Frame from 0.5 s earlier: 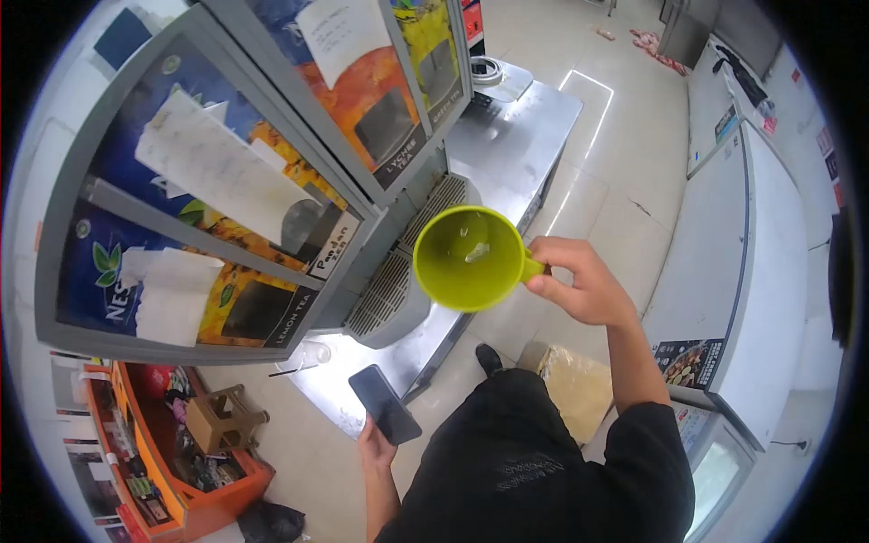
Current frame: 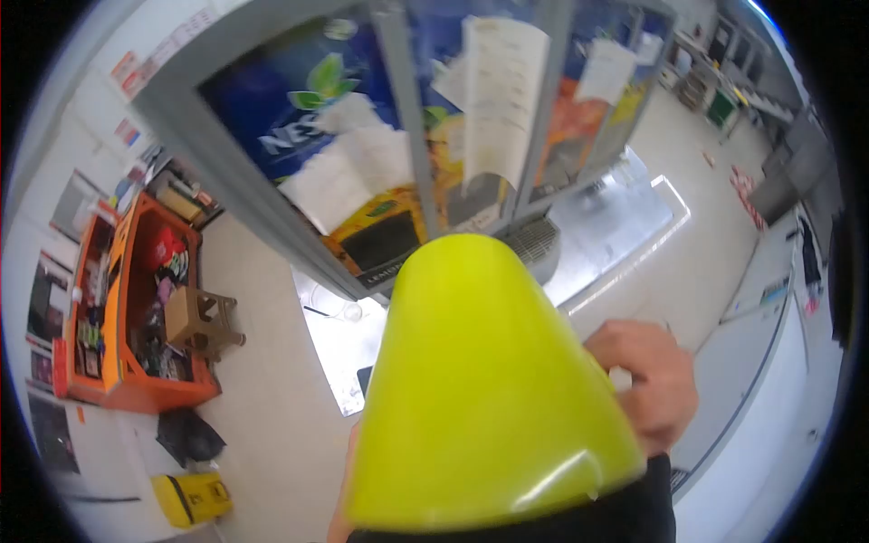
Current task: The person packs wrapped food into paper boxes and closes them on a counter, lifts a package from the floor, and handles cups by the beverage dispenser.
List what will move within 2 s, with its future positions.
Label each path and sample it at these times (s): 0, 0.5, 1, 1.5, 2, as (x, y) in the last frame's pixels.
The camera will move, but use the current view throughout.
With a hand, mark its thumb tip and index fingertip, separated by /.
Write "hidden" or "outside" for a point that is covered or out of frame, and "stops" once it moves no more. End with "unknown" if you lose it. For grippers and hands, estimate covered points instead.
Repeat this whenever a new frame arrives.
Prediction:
lime green plastic mug: (482, 387) (361, 431) (340, 438) (522, 289) (583, 247)
black smartphone: (364, 380) (356, 404) (369, 409) (382, 414) (411, 402)
left hand: (370, 411)/(381, 400) (362, 425)/(372, 413) (360, 420)/(373, 408) (363, 419)/(378, 410) (392, 406)/(406, 399)
right hand: (562, 475)/(575, 411) outside (459, 533)/(474, 487) (553, 299)/(554, 306) (583, 262)/(582, 271)

